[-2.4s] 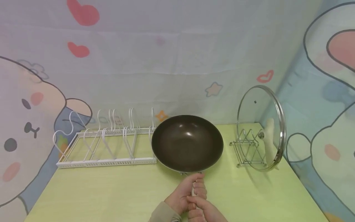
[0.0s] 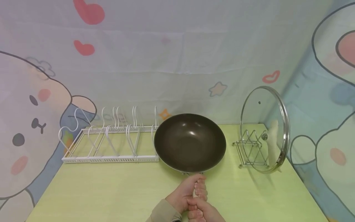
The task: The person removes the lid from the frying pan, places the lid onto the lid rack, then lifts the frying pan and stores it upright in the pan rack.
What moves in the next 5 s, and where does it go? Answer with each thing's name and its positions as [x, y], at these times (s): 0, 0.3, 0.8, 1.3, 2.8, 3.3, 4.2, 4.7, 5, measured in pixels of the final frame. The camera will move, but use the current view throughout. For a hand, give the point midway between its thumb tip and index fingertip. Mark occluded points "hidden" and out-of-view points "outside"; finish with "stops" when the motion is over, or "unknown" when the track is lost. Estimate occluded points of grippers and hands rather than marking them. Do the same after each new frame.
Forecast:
white frying pan with dark interior: [190, 144] [190, 144] [191, 144] [191, 143] [188, 135] [185, 132] [183, 127] [183, 126] [182, 122]
left hand: [199, 177] [199, 177] [200, 176] [201, 177] [199, 172] [197, 170] [192, 169] stops
right hand: [190, 198] [190, 198] [193, 199] [195, 200] [197, 198] [197, 197] [198, 199] stops

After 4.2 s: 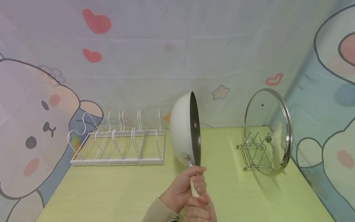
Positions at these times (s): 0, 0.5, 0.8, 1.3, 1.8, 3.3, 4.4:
white frying pan with dark interior: [186, 129] [186, 128] [185, 124] [178, 117] [173, 111] [141, 90] [136, 96]
left hand: [196, 170] [196, 171] [195, 171] [190, 163] [184, 160] [155, 145] [149, 147]
right hand: [202, 200] [202, 200] [200, 201] [191, 197] [184, 195] [153, 184] [146, 184]

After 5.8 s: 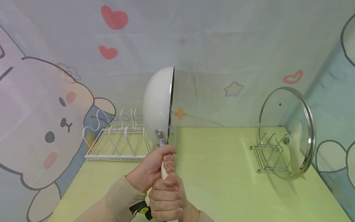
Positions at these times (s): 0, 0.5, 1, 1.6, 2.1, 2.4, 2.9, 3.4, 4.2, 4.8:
white frying pan with dark interior: [159, 107] [164, 112] [166, 116] [167, 119] [164, 120] [162, 120] [160, 122] stops
left hand: [170, 151] [173, 156] [174, 157] [174, 159] [172, 159] [171, 159] [172, 161] [173, 163] stops
right hand: [170, 182] [173, 184] [174, 185] [174, 185] [172, 186] [169, 186] [170, 189] [165, 192] [165, 193] [160, 193]

